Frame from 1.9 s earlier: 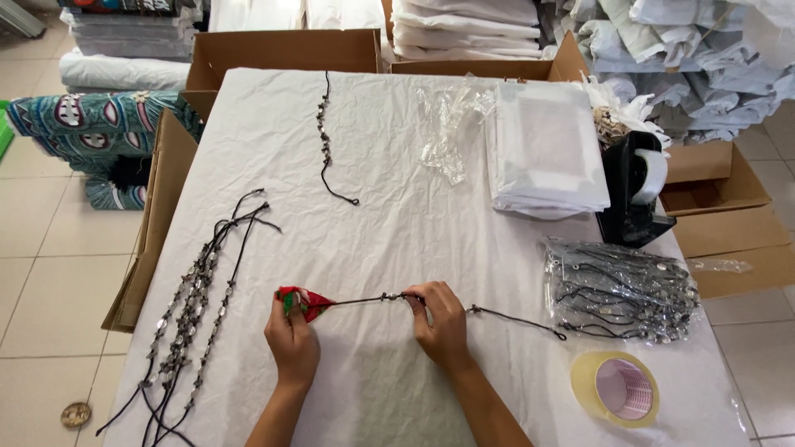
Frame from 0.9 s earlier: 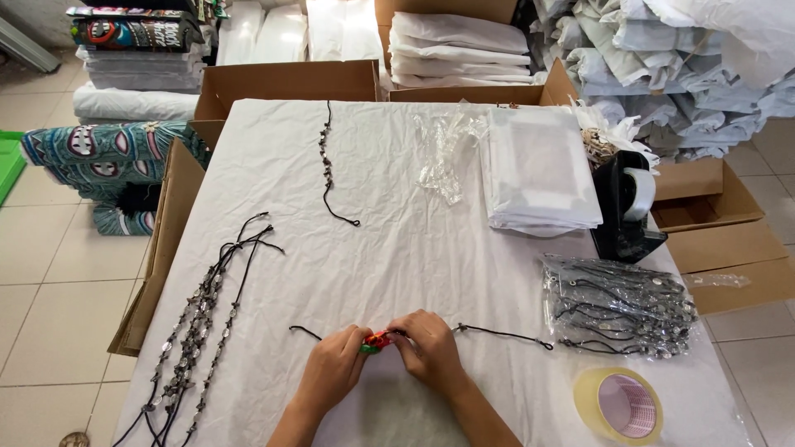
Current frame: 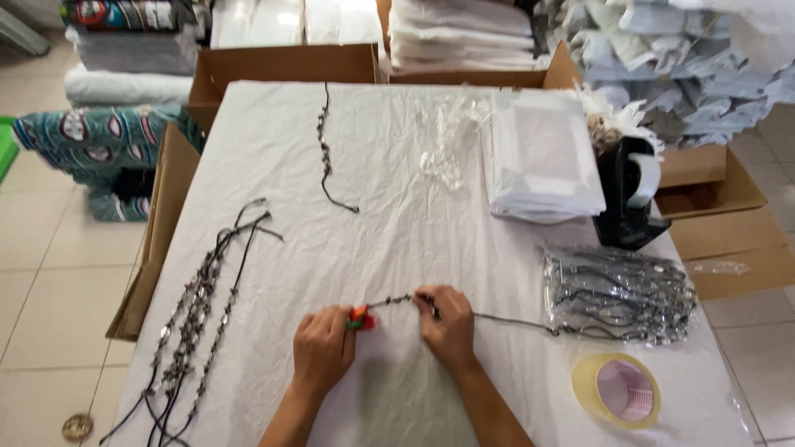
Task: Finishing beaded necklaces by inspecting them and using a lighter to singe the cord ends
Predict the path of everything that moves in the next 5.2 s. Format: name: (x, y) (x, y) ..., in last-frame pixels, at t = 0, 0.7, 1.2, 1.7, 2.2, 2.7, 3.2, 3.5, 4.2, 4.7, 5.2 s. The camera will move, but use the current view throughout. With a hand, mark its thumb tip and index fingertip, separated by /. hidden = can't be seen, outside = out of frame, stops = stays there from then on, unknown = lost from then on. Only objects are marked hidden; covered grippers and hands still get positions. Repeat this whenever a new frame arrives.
black cord necklace with silver beads: (419, 299) (397, 325) (398, 338) (367, 372) (316, 357) (242, 329) (219, 331) (218, 322) stops
black cord necklace with silver beads: (323, 140) (323, 140) (323, 140) (323, 140) (323, 140) (323, 140) (323, 140) (323, 140) (323, 140) (323, 140) (346, 186)
small red, green and white cloth: (359, 319) (370, 311) (377, 333) (293, 415) (227, 407) (207, 424) (195, 429) (169, 410) (203, 385) (157, 430) (355, 325)
left hand: (345, 321)/(352, 316) (359, 334)/(372, 306) (354, 336)/(351, 345) (285, 425)/(283, 430) (216, 424)/(213, 409) outside/(195, 430) outside/(173, 429) (184, 429)/(146, 388) (217, 390)/(189, 350) (151, 432)/(135, 408) (344, 314)/(354, 315)
right hand: (415, 296)/(416, 295) (387, 327)/(380, 330) (391, 321)/(393, 323) (419, 346)/(405, 345) (371, 309)/(364, 307) (268, 254)/(278, 253) (234, 250)/(232, 226) (227, 277)/(228, 227) (208, 264)/(199, 224) (354, 209)/(361, 207) (377, 280)/(383, 279)

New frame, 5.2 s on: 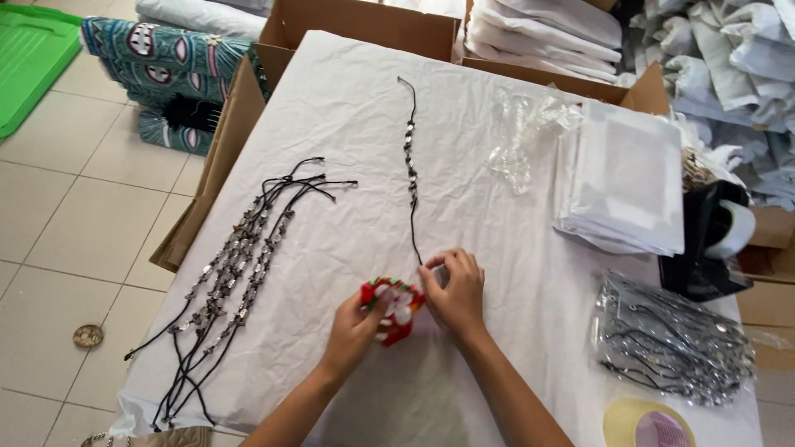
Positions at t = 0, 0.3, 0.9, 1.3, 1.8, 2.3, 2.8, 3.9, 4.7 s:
black cord necklace with silver beads: (410, 164) (414, 183) (413, 179) (413, 203) (408, 226) (413, 243) (411, 244) (410, 245) (407, 236)
small red, green and white cloth: (393, 308) (426, 290) (404, 231) (414, 263) (425, 248) (429, 253) (443, 255) (509, 263) (477, 258)
left hand: (385, 295)/(392, 298) (420, 274)/(428, 275) (383, 218)/(400, 211) (413, 247)/(426, 237) (417, 254)/(419, 252) (417, 255)/(423, 247) (418, 252)/(421, 249) (415, 255)/(416, 255) (412, 248)/(415, 245)
right hand: (422, 268)/(427, 268) (450, 278)/(450, 264) (400, 259)/(404, 238) (434, 268)/(421, 267) (438, 257)/(429, 249) (430, 269)/(433, 260) (448, 263)/(448, 254) (497, 246)/(511, 275) (471, 253)/(475, 256)

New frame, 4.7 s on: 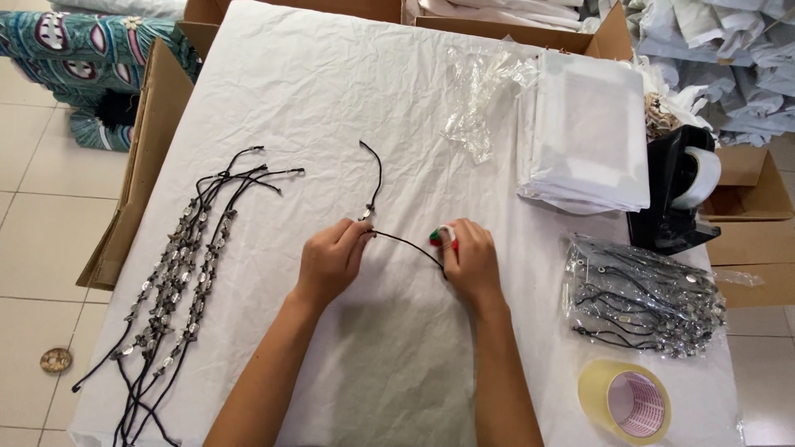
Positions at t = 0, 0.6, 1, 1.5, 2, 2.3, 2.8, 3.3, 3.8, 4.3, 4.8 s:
black cord necklace with silver beads: (363, 226) (359, 246) (358, 246) (360, 247) (360, 250) (362, 251) (376, 248) (407, 243) stops
small red, green and white cloth: (442, 238) (422, 261) (461, 256) (478, 252) (422, 243) (401, 251) (463, 252) (507, 244) (499, 243) (507, 242) (517, 234)
left hand: (371, 237)/(375, 233) (376, 253)/(381, 253) (375, 254)/(379, 253) (380, 257)/(384, 256) (383, 260)/(387, 259) (386, 262)/(390, 260) (382, 253)/(386, 246) (375, 253)/(370, 246) (365, 254)/(353, 259) stops
right hand: (436, 235)/(441, 236) (416, 261)/(414, 265) (448, 248)/(452, 261) (458, 247)/(478, 265) (426, 248)/(421, 241) (399, 267)/(401, 264) (444, 248)/(452, 254) (491, 230)/(498, 244) (493, 228)/(494, 255) (512, 227)/(503, 250) (517, 224)/(516, 231)

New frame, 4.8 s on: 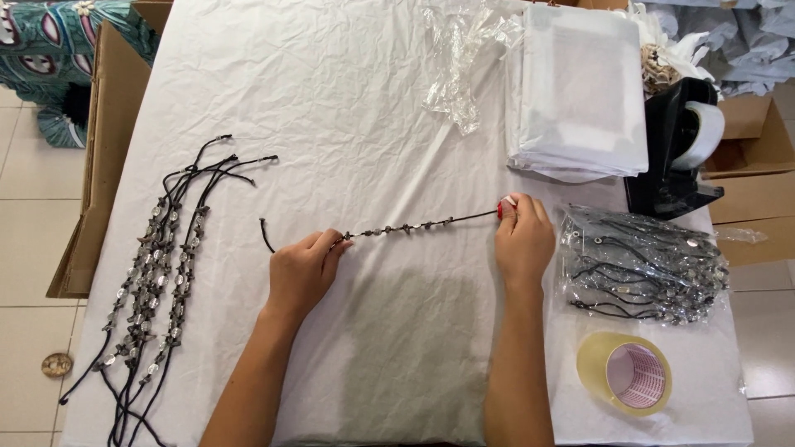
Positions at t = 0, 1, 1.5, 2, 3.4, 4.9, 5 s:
small red, green and white cloth: (506, 207) (436, 226) (450, 215) (435, 230) (416, 232) (421, 227) (424, 225)
right hand: (505, 197)/(505, 205) (434, 220)/(429, 220) (445, 214)/(445, 212) (428, 227)/(431, 226) (410, 227)/(417, 233) (416, 237)/(419, 227) (420, 239)/(422, 229)

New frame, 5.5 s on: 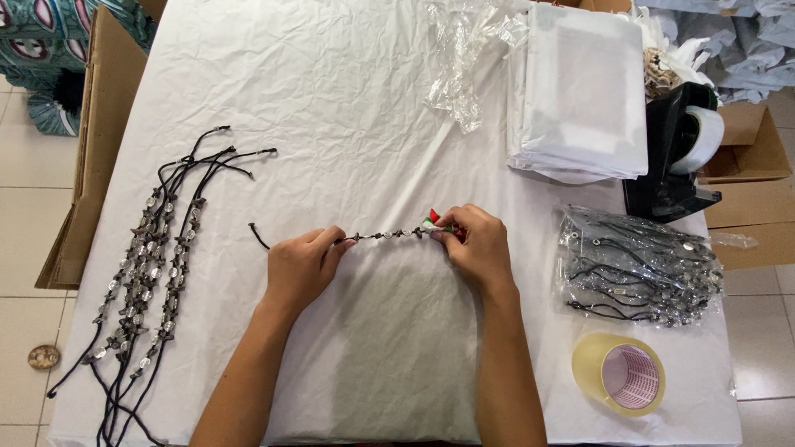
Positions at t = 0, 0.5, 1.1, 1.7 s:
black cord necklace with silver beads: (396, 233) (394, 234) (380, 235) (373, 239)
small red, green and white cloth: (436, 222) (431, 210) (406, 226) (378, 227)
right hand: (434, 235)/(437, 227) (437, 217)/(430, 211) (411, 230)/(408, 227) (378, 244)/(372, 227)

